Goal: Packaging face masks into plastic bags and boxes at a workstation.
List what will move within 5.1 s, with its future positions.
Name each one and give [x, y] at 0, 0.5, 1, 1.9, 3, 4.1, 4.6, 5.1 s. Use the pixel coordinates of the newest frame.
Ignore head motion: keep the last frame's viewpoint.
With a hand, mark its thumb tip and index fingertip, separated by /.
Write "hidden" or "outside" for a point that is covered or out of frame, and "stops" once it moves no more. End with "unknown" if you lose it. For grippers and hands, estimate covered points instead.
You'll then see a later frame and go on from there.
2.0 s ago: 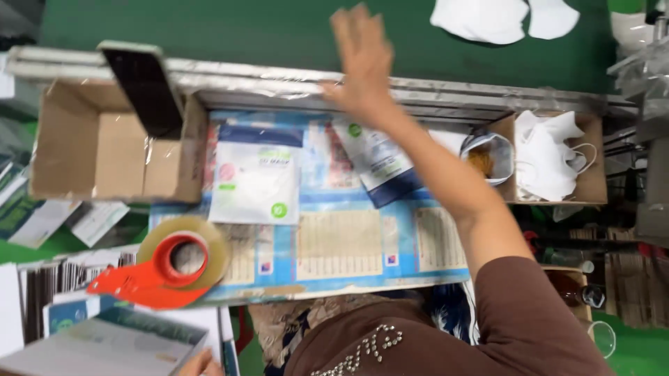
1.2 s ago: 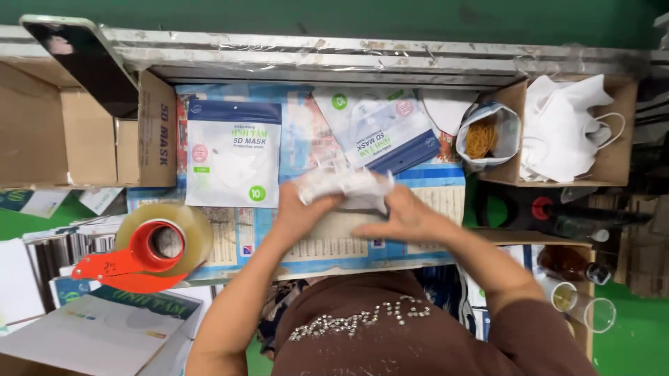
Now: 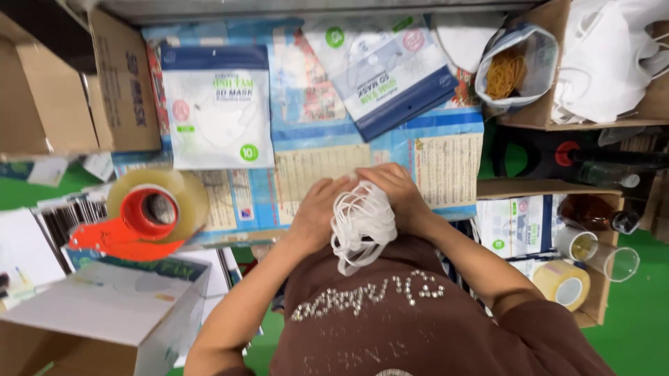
stack of white masks: [363, 219] [464, 135] [461, 127] [362, 180] hidden hidden hidden hidden
blue and white mask bag: [382, 73] [382, 65] [379, 70] [355, 187] [371, 194] [208, 104] stops
left hand: [353, 221]/[361, 199] [389, 113]/[394, 101] [391, 118]/[391, 112] [383, 220]/[373, 200] [348, 181]/[341, 174] [368, 152]/[347, 108] [336, 116]/[303, 81] [317, 110]/[296, 90]
right hand: [367, 198]/[365, 166] [432, 150]/[423, 140] [421, 144]/[423, 126] [383, 201]/[375, 177] [400, 208]/[402, 204] outside outside outside

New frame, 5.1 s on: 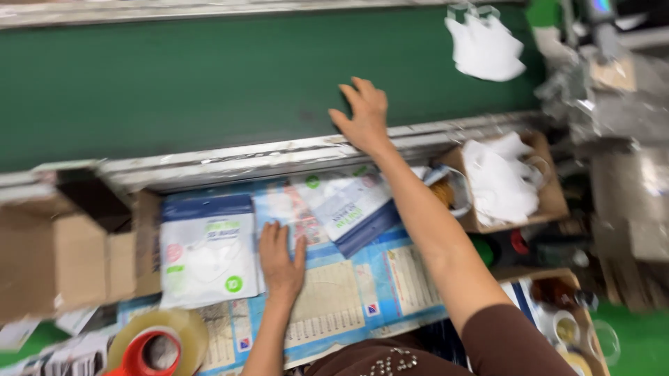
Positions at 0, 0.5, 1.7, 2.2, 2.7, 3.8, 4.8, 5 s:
stack of white masks: [485, 47] [485, 47] [485, 47] [485, 47] [485, 47] [328, 274] [344, 316] [367, 330]
left hand: [299, 239]/[282, 227] [311, 244]/[288, 227] [305, 242]/[288, 228] [307, 243]/[295, 230] [305, 242]/[294, 230] [330, 284]/[324, 262] [345, 318]/[343, 288] [349, 325]/[364, 304]
right hand: [334, 113]/[343, 85] [334, 112]/[341, 84] [330, 116]/[341, 86] [332, 118]/[344, 85] [326, 128]/[333, 88] [346, 287]/[343, 246] [354, 310]/[348, 283] [367, 316]/[354, 280]

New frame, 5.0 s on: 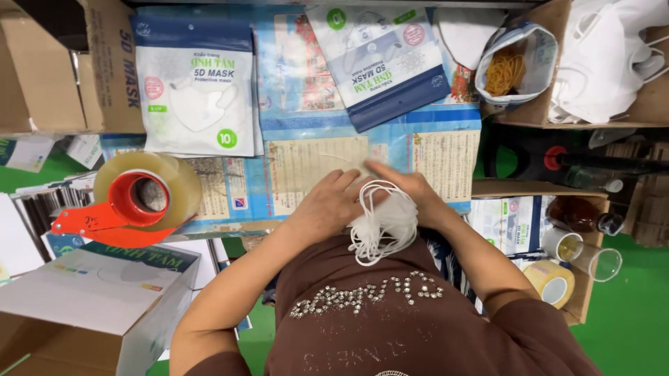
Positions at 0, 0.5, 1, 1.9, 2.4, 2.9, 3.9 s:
stack of white masks: [384, 221] [462, 128] [461, 114] [386, 176] hidden hidden hidden
blue and white mask bag: [378, 63] [373, 59] [370, 64] [355, 156] [372, 184] [368, 194] [196, 68]
left hand: [359, 206]/[382, 189] [382, 107]/[383, 104] [390, 117]/[392, 109] [391, 183]/[378, 163] [390, 191]/[383, 168] [383, 195]/[371, 191] [209, 88]/[142, 51]
right hand: [380, 201]/[375, 159] [420, 144]/[417, 129] [418, 135]/[415, 119] [388, 182]/[386, 158] [383, 199]/[376, 182] [395, 187]/[395, 181] [370, 102]/[368, 73]

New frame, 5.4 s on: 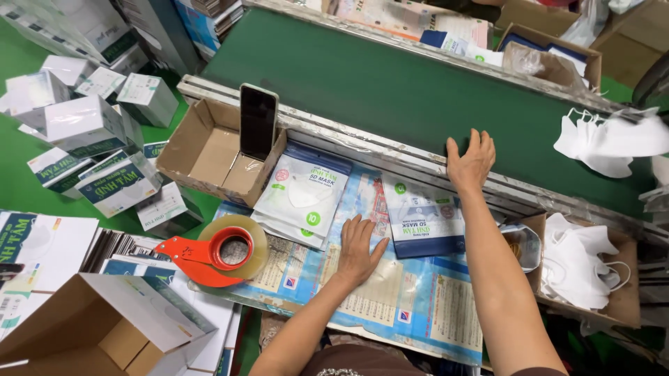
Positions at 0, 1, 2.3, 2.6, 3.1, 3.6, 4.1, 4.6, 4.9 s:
stack of white masks: [594, 144] [594, 144] [594, 144] [594, 144] [542, 120] [406, 250] [393, 282] [404, 313] [461, 268]
left hand: [386, 242]/[373, 223] [380, 238]/[370, 223] [386, 236]/[383, 222] [387, 237]/[383, 224] [387, 239]/[383, 224] [389, 279]/[390, 261] [374, 303]/[386, 279] [397, 298]/[412, 285] [410, 245]/[417, 237]
right hand: [450, 141]/[474, 129] [447, 144]/[474, 128] [460, 149]/[488, 133] [452, 148]/[487, 118] [529, 142]/[539, 123] [408, 287]/[422, 249] [402, 308]/[408, 275] [401, 317]/[407, 286] [436, 276]/[435, 268]

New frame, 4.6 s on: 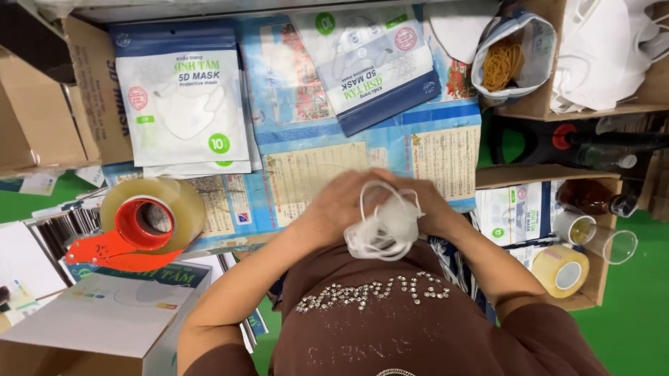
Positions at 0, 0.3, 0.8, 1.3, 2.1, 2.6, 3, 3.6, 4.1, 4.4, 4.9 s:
stack of white masks: [384, 225] [449, 125] [450, 128] [442, 127] hidden hidden hidden hidden hidden hidden hidden
blue and white mask bag: [368, 67] [366, 62] [356, 69] [357, 81] [386, 178] [400, 183] [396, 194] [388, 196] [401, 176] [220, 108] [185, 95]
left hand: [372, 202]/[385, 185] [373, 116]/[377, 102] [378, 115]/[379, 101] [380, 149]/[382, 134] [413, 212]/[403, 145] [398, 175]/[396, 164] [404, 193]/[401, 181] [396, 189]/[395, 180] [376, 178]/[362, 145] [218, 103]/[149, 71] [180, 96]/[145, 72]
right hand: [388, 203]/[384, 167] [418, 142]/[415, 123] [413, 137]/[417, 116] [404, 144]/[394, 133] [411, 192]/[403, 185] [410, 181]/[414, 159] [401, 197]/[403, 180] [413, 202]/[413, 194] [445, 189]/[442, 186] [418, 179]/[414, 169] [382, 149]/[381, 128]

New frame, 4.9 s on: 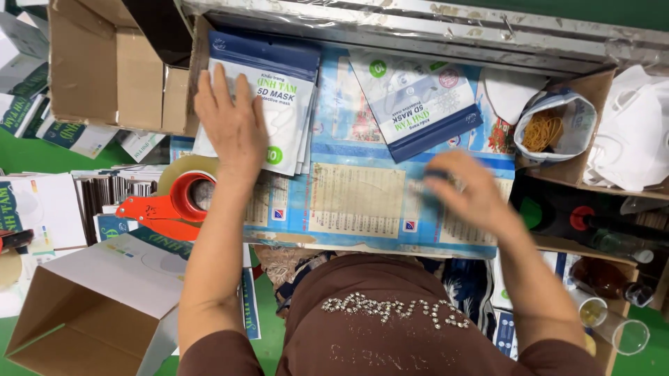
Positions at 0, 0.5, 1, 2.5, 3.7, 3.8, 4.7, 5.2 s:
stack of white masks: hidden outside outside outside outside outside [449, 205] [404, 219]
pile of empty mask bags: [416, 104] [416, 98] [390, 89] [412, 91] [424, 101] [421, 102] [410, 113] [410, 113]
left hand: [260, 101]/[241, 76] [428, 180]/[427, 131] [385, 141]/[402, 109] [408, 134]/[386, 96] [428, 166]/[434, 132] [429, 174]/[433, 132] [344, 227]/[380, 175] [390, 229]/[398, 203]
right hand: [427, 183]/[430, 165] outside outside outside outside outside [433, 231]/[437, 185] [399, 217]/[413, 183]

